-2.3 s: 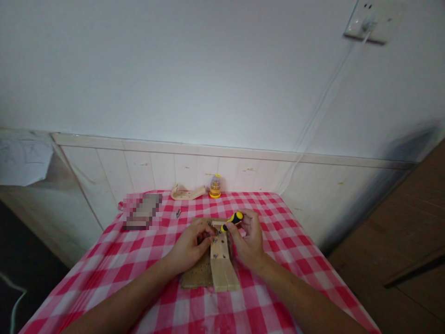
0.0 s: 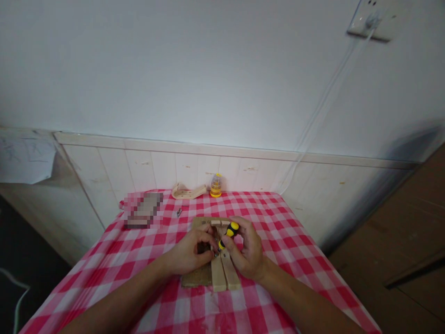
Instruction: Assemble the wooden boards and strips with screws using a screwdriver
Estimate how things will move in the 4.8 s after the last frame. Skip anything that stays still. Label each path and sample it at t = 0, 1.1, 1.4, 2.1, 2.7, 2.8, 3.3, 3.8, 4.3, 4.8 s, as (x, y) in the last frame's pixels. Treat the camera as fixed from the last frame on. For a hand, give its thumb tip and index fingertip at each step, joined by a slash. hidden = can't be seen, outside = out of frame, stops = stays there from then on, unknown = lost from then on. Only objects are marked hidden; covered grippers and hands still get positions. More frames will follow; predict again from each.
yellow and black screwdriver: (229, 234) (227, 239) (227, 237) (232, 221) (229, 223) (229, 224) (229, 226) (231, 235) (228, 236) (231, 234)
left hand: (216, 252)/(219, 255) (221, 252)/(221, 258) (220, 253)/(220, 258) (213, 236)/(219, 240) (213, 237)/(218, 242) (213, 236)/(218, 242) (212, 237)/(217, 241) (218, 252)/(217, 254) (219, 252)/(221, 258) (217, 250)/(217, 253)
right hand: (227, 236)/(230, 220) (221, 242)/(228, 226) (219, 241)/(229, 227) (230, 223)/(236, 212) (228, 226)/(230, 212) (227, 226)/(230, 214) (224, 227)/(233, 216) (225, 237)/(232, 223) (223, 241)/(225, 220) (224, 235)/(229, 220)

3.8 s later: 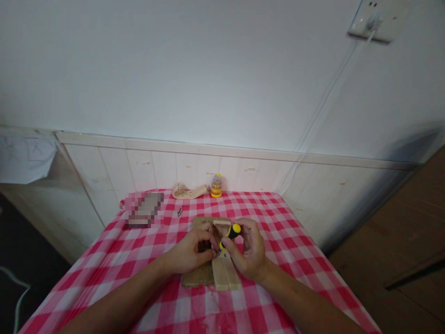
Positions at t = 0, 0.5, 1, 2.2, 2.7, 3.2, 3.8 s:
yellow and black screwdriver: (232, 235) (228, 235) (231, 233) (230, 225) (229, 223) (230, 225) (230, 235)
left hand: (219, 252)/(218, 254) (220, 252)/(221, 257) (218, 249)/(218, 252) (216, 234)/(218, 236) (215, 236)/(218, 242) (214, 237)/(215, 238) (220, 253)/(221, 256)
right hand: (226, 237)/(232, 223) (224, 240)/(225, 219) (224, 234)/(230, 220) (230, 227)/(230, 209) (228, 227)/(230, 210) (226, 228)/(230, 213) (227, 239)/(230, 220)

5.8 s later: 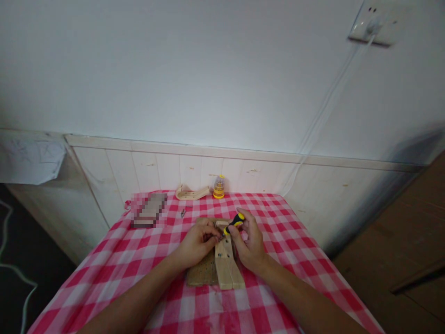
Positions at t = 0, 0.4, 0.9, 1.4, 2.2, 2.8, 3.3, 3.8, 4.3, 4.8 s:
yellow and black screwdriver: (234, 224) (234, 223) (235, 224) (232, 229) (230, 227) (232, 227) (233, 227) (237, 229) (233, 238) (232, 237)
left hand: (219, 237)/(223, 240) (219, 236)/(222, 240) (220, 236)/(223, 240) (219, 238)/(222, 241) (220, 236)/(221, 242) (219, 236)/(221, 242) (218, 237)/(222, 241) (219, 239)/(219, 238) (223, 253)/(224, 255) (225, 253)/(227, 255)
right hand: (233, 226)/(237, 209) (234, 226)/(236, 209) (235, 226)/(236, 209) (233, 233)/(231, 213) (228, 231)/(229, 215) (226, 229)/(231, 217) (227, 229)/(233, 219) (231, 232)/(237, 217) (228, 243)/(229, 222) (223, 238)/(227, 222)

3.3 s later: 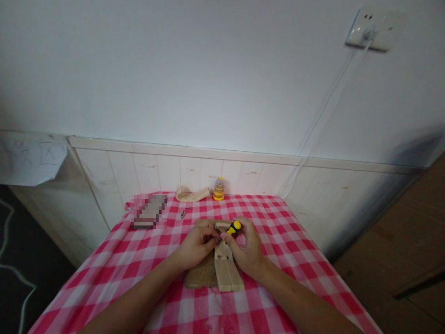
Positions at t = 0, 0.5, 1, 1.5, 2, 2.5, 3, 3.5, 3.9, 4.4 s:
yellow and black screwdriver: (233, 229) (237, 231) (233, 240) (232, 239) (232, 236) (229, 235) (206, 218) (195, 210) (203, 213) (202, 218)
wooden board with screwed-on strips: (214, 260) (214, 260) (214, 260) (214, 260) (214, 260) (214, 260) (214, 260) (210, 243) (211, 241) (210, 238)
left hand: (218, 239)/(222, 243) (219, 241)/(219, 240) (223, 255)/(224, 257) (225, 255)/(227, 257) (222, 239)/(224, 239) (231, 242)/(229, 238) (212, 213)/(209, 215) (202, 204)/(198, 208) (210, 212)/(206, 212) (207, 217)/(204, 217)
right hand: (227, 231)/(233, 221) (231, 234)/(236, 219) (228, 245)/(228, 224) (222, 240)/(227, 224) (228, 237)/(230, 217) (234, 237)/(225, 219) (229, 234)/(225, 214) (218, 225)/(218, 224) (218, 251)/(222, 224) (213, 255)/(217, 230)

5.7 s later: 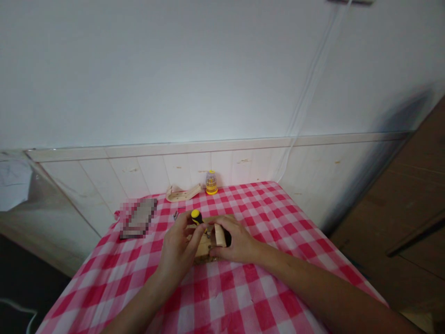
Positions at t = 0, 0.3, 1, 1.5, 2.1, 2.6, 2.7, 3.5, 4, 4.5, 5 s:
yellow and black screwdriver: (199, 220) (199, 221) (200, 221) (192, 220) (183, 219) (185, 221) (186, 221) (177, 213) (191, 218) (198, 222) (196, 221)
left hand: (204, 222)/(200, 217) (206, 223)/(199, 217) (202, 226)/(197, 210) (195, 222)/(187, 205) (190, 219)/(180, 208) (189, 223)/(184, 211) (189, 224)/(184, 211) (182, 212)/(171, 196) (195, 220)/(190, 202) (201, 225)/(198, 211) (201, 225)/(196, 210)

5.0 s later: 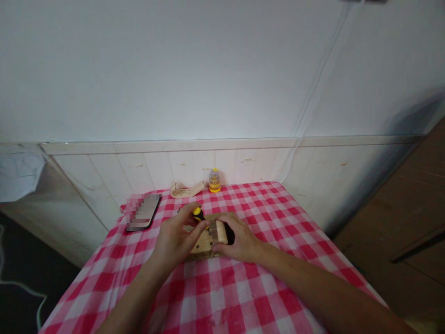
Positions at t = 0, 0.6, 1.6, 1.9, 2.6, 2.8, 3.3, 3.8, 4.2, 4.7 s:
yellow and black screwdriver: (200, 217) (203, 221) (204, 224) (203, 221) (201, 221) (199, 220) (186, 216) stops
left hand: (205, 221)/(200, 206) (207, 224)/(202, 216) (209, 226)/(207, 218) (209, 225)/(205, 218) (203, 224)/(207, 211) (199, 221)/(203, 203) (189, 219)/(189, 211) (191, 220)/(189, 211) (192, 220)/(186, 217) (192, 220)/(186, 218)

